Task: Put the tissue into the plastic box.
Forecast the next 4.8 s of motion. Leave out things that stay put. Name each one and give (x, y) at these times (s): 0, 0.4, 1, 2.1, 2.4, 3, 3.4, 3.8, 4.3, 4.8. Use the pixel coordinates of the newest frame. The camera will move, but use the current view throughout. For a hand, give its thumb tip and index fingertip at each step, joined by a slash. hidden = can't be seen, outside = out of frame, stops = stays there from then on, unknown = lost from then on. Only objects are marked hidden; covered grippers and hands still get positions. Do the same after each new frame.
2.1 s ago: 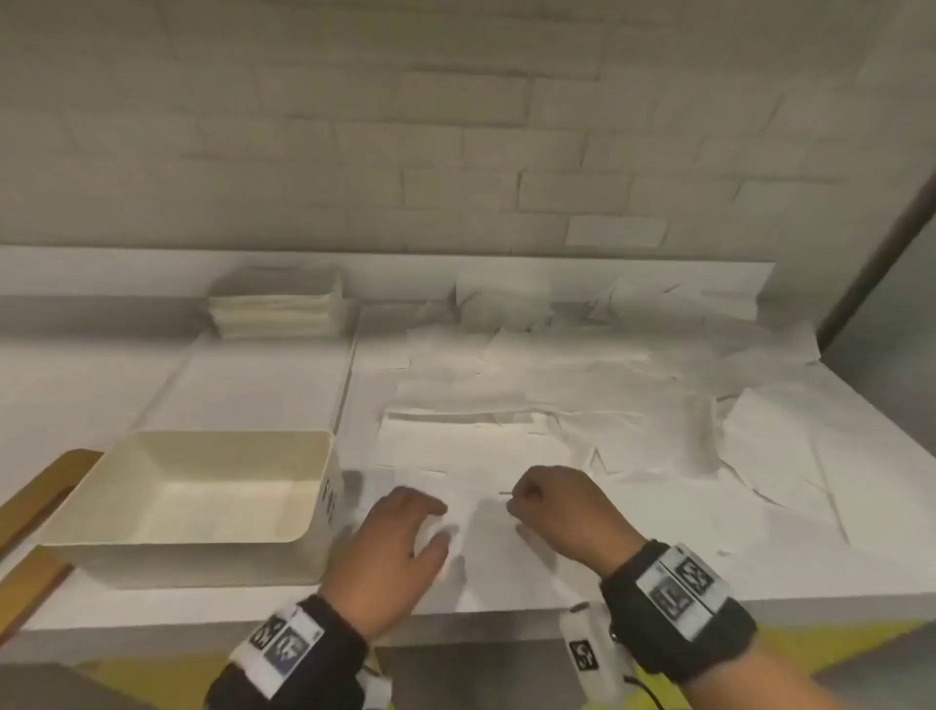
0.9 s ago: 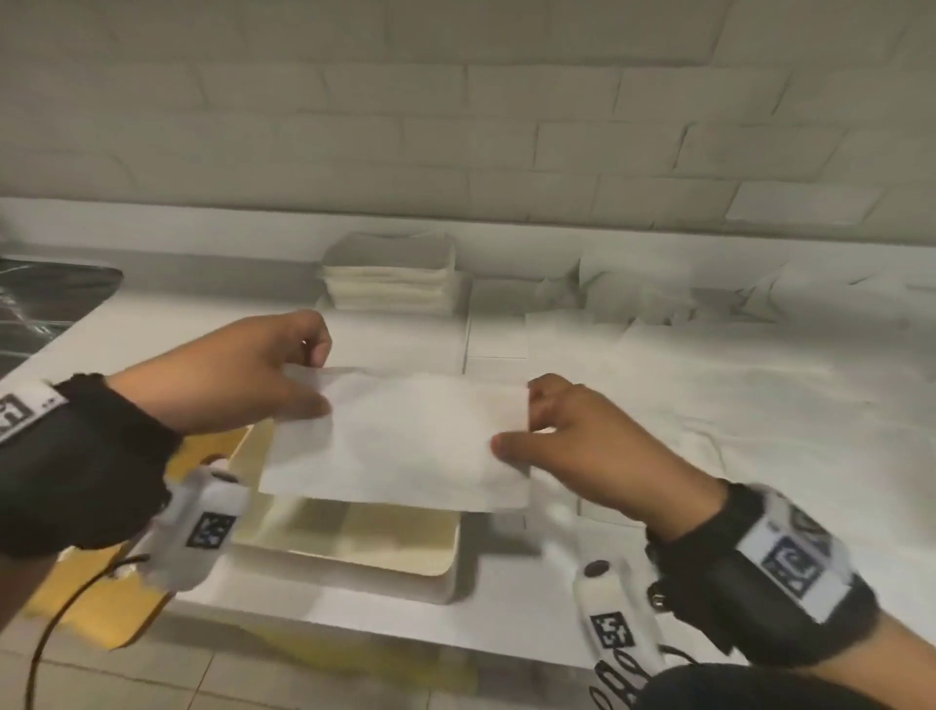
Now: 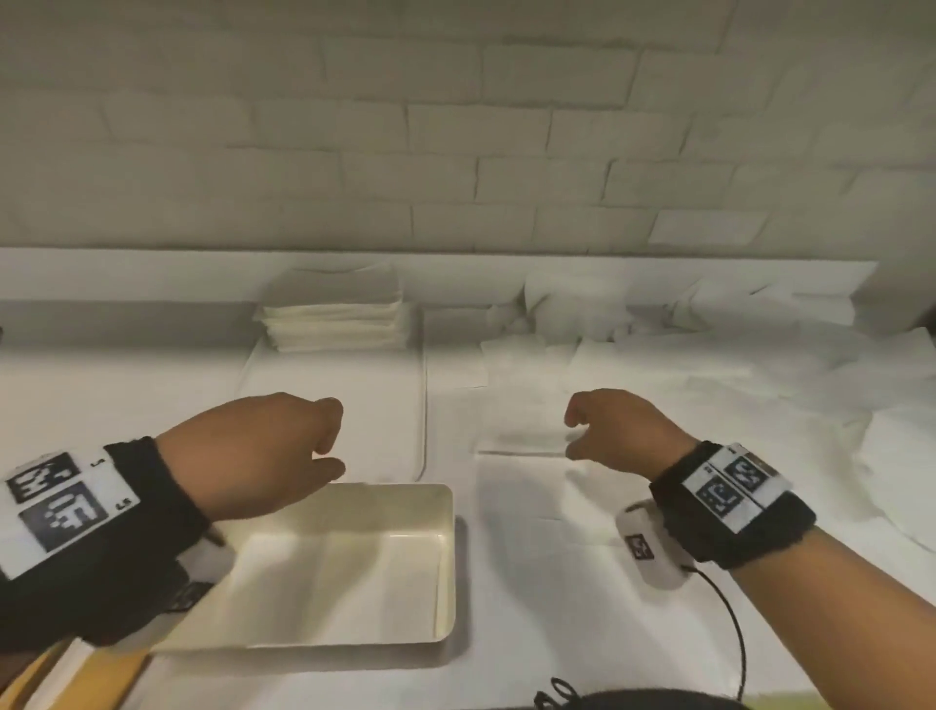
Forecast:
white tissue sheet: (529, 425) (520, 392) (337, 534) (323, 572) stops
bunch of white tissues: hidden hidden hidden (518, 470) (513, 465) (529, 385) (457, 405) (539, 397) (551, 410) (550, 441)
left hand: (346, 452)/(312, 447) (516, 421)/(508, 373) (297, 516)/(276, 518) (443, 460)/(440, 458) (502, 421)/(490, 426) (521, 342)/(538, 346) (465, 369)/(455, 375) (508, 373)/(529, 378) (532, 397)/(554, 381) (540, 414)/(556, 400)
right hand: (568, 444)/(567, 424) (576, 395)/(560, 406) (407, 489)/(391, 474) (547, 496)/(545, 475) (560, 492)/(555, 497) (537, 370)/(524, 367) (543, 421)/(532, 413) (558, 353)/(577, 359) (582, 389)/(584, 376) (542, 397)/(547, 389)

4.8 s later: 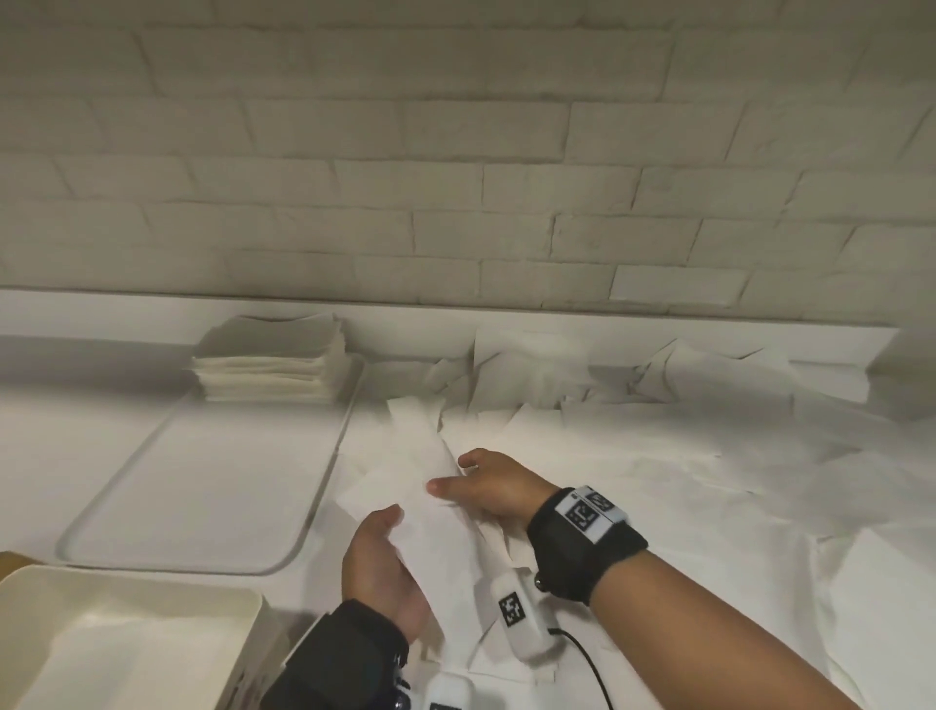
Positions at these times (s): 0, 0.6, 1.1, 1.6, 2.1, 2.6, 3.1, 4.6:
bunch of white tissues: (431, 534) (394, 531) (417, 527) (429, 498) (501, 567) (565, 555) (557, 553) (560, 512)
left hand: (410, 506)/(440, 487) (379, 523)/(400, 513) (369, 469)/(405, 475) (433, 496)/(469, 503) (465, 521)/(475, 497) (497, 464)/(560, 471) (516, 515)/(526, 505) (526, 472)/(531, 453)
right hand: (426, 482)/(451, 467) (423, 476)/(432, 481) (448, 479)/(417, 463) (447, 559)/(401, 529) (578, 494)/(575, 484) (529, 496)/(528, 487) (633, 455)/(619, 440) (547, 497)/(542, 452)

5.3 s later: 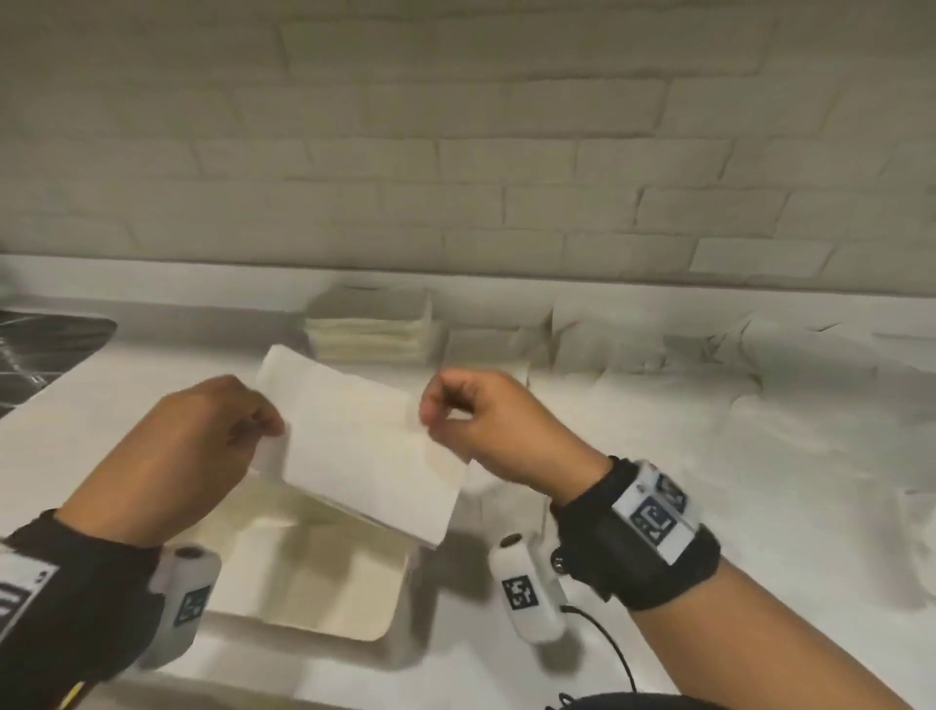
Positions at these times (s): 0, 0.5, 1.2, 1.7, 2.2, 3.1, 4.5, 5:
bunch of white tissues: (363, 444) (275, 550) (331, 589) (331, 589) (331, 589) hidden hidden hidden
white tissue sheet: hidden hidden (587, 526) (523, 443) (439, 449) (291, 561) hidden hidden
white tissue sheet: hidden hidden hidden hidden hidden hidden (547, 487) (410, 541)
left hand: (245, 433)/(284, 438) (210, 557)/(220, 568) (266, 545)/(239, 566) (478, 467)/(507, 351) (425, 439)/(442, 427) (295, 495)/(303, 518) (522, 470)/(543, 466) unknown
right hand: (436, 429)/(423, 421) (396, 514)/(357, 510) (595, 488)/(612, 468) (535, 412)/(546, 431) (538, 386)/(535, 399) (446, 516)/(436, 488) (626, 461)/(637, 462) unknown

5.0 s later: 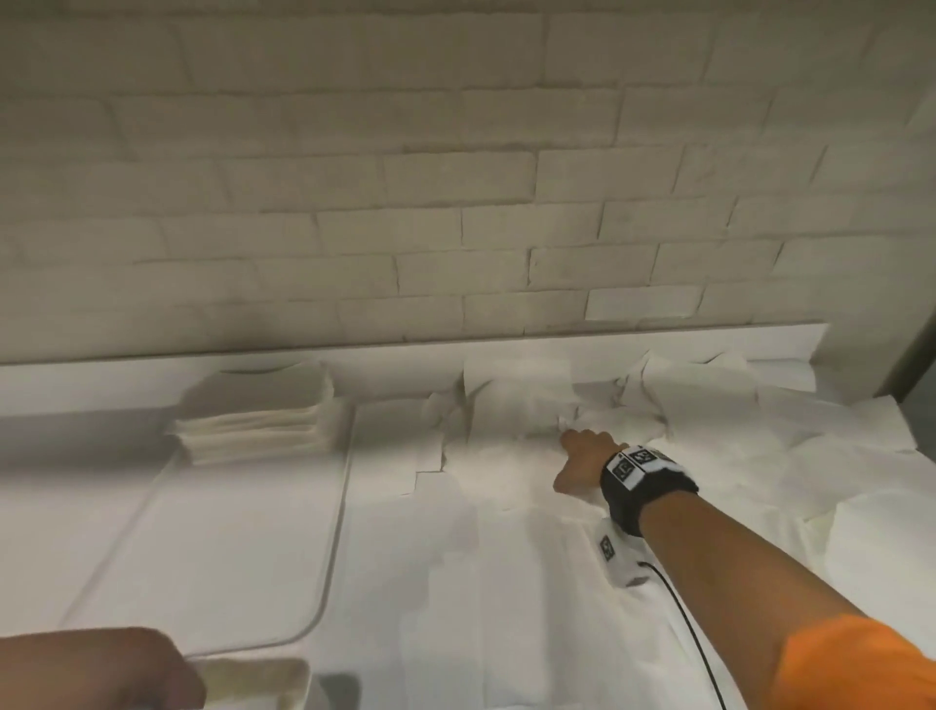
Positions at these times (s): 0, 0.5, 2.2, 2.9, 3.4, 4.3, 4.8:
white tissue sheet: (534, 461) hidden hidden outside hidden hidden hidden
white tissue sheet: (392, 439) (392, 439) hidden (293, 503) outside hidden hidden
white tissue sheet: hidden hidden hidden (380, 507) (255, 561) hidden hidden
white tissue sheet: hidden hidden hidden hidden hidden (395, 438) (348, 455)

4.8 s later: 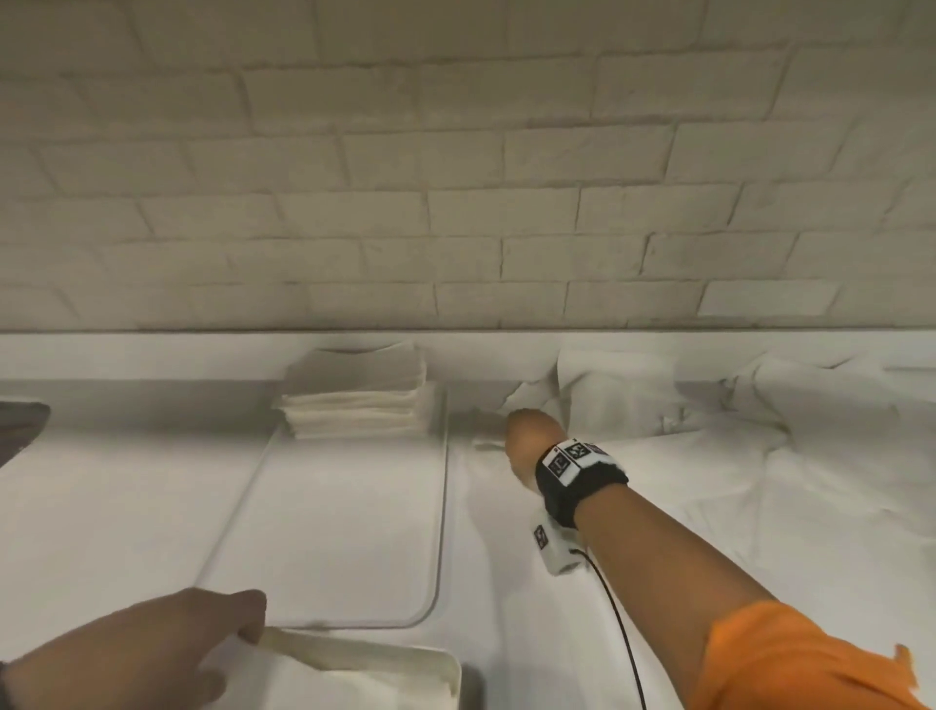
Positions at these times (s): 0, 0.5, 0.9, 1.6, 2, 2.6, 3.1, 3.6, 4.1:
white tissue sheet: (469, 444) (415, 481) (288, 566) (254, 641) outside outside outside outside hidden
white tissue sheet: hidden hidden hidden hidden hidden (631, 668) (647, 672) outside outside

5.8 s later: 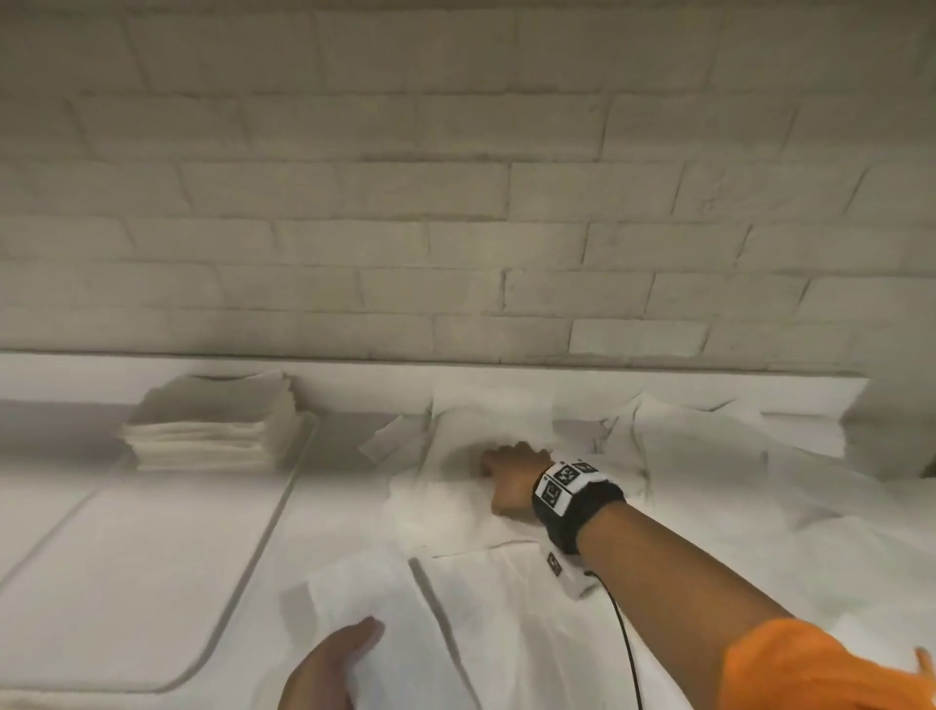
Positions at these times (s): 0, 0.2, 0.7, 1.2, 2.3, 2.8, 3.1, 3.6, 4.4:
bunch of white tissues: hidden hidden hidden hidden hidden (513, 538) (561, 523) (579, 544) (510, 529)

